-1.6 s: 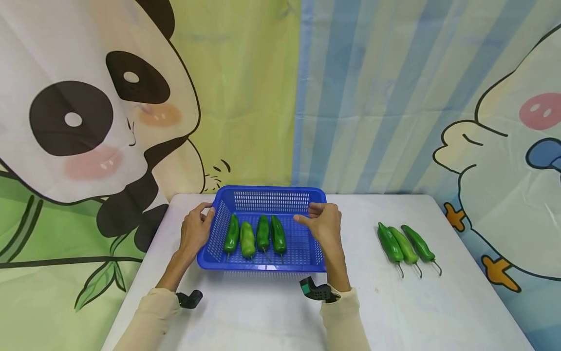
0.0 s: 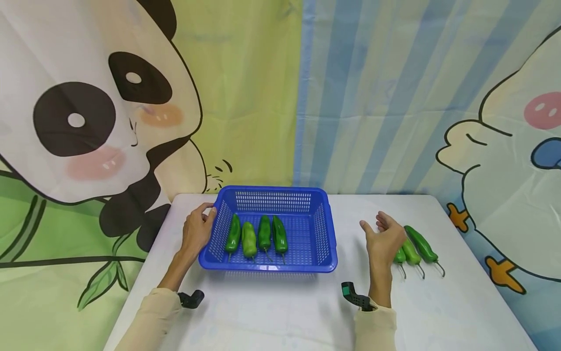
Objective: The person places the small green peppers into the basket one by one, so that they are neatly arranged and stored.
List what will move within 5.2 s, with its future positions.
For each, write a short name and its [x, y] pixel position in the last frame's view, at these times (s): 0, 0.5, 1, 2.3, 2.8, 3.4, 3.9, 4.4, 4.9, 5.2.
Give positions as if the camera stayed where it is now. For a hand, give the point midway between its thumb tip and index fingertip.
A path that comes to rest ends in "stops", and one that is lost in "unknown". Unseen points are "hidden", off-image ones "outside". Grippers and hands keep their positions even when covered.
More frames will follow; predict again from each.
green pepper: [400, 255] [400, 255] [391, 239] [383, 241] [371, 238] [364, 230] [363, 224] [361, 221] [356, 218] [354, 217]
right hand: [372, 217] [384, 229] [387, 239] [384, 244] [374, 237] [368, 232] [367, 227] [366, 224] [365, 221] [362, 221]

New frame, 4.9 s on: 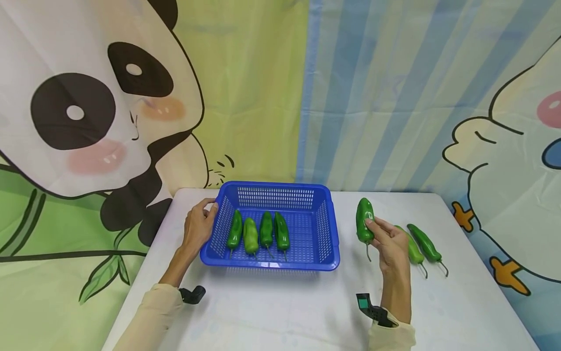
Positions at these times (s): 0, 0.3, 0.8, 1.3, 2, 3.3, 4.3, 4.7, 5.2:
green pepper: [365, 221] [363, 221] [356, 220] [343, 218] [326, 218] [301, 220] [295, 225] [292, 227] [290, 227]
right hand: [368, 219] [366, 220] [359, 218] [346, 216] [329, 216] [300, 218] [295, 228] [293, 231] [291, 231]

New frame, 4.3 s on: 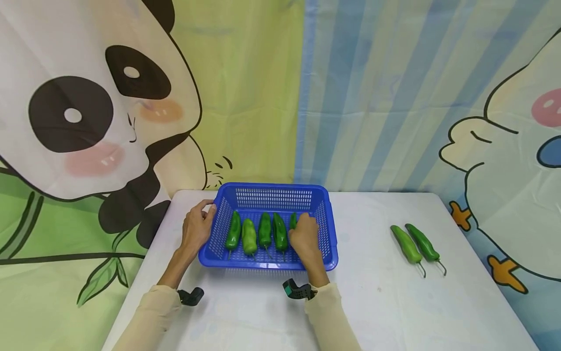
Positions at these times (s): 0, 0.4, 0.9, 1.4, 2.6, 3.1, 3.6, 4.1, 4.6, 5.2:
right hand: [293, 229] [292, 231] [289, 232] [288, 232] [328, 208] [362, 208] [392, 220] [402, 231] [403, 238] [405, 239]

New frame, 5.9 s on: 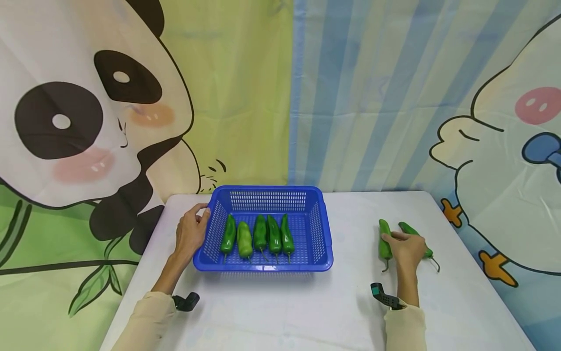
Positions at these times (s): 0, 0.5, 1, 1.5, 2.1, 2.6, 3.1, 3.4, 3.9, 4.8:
light green pepper: [385, 240] [377, 236] [371, 232] [362, 228] [356, 226] [342, 222] [327, 221] [318, 222] [301, 224] [296, 222]
right hand: [389, 236] [382, 233] [374, 229] [366, 223] [359, 221] [345, 217] [330, 216] [320, 216] [302, 218] [296, 224]

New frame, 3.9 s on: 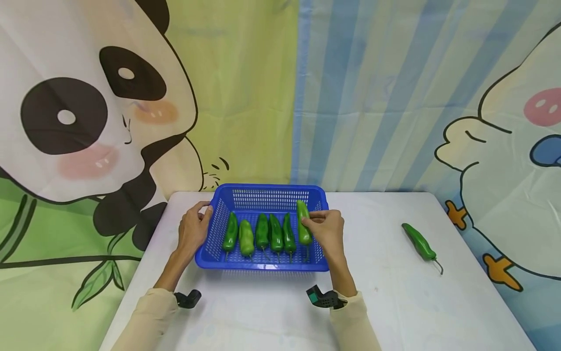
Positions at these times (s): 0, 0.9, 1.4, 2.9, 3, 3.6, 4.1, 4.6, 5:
light green pepper: [303, 223] [298, 222] [294, 225] [298, 236] stops
right hand: [304, 218] [298, 223] [297, 227] [308, 212] [313, 209] [350, 207] [377, 217] [398, 229] [409, 234]

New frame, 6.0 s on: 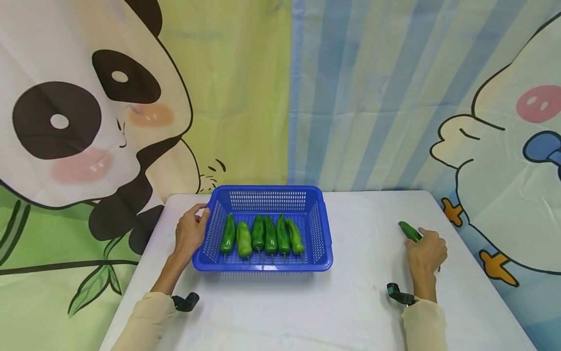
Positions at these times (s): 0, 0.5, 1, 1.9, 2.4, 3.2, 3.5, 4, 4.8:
dark green pepper: [412, 233] [412, 234] [403, 238] [380, 234] [368, 229] [354, 220] [346, 218] [331, 215] [310, 214]
right hand: [417, 236] [417, 237] [411, 235] [387, 234] [375, 228] [360, 220] [351, 216] [335, 214] [312, 212]

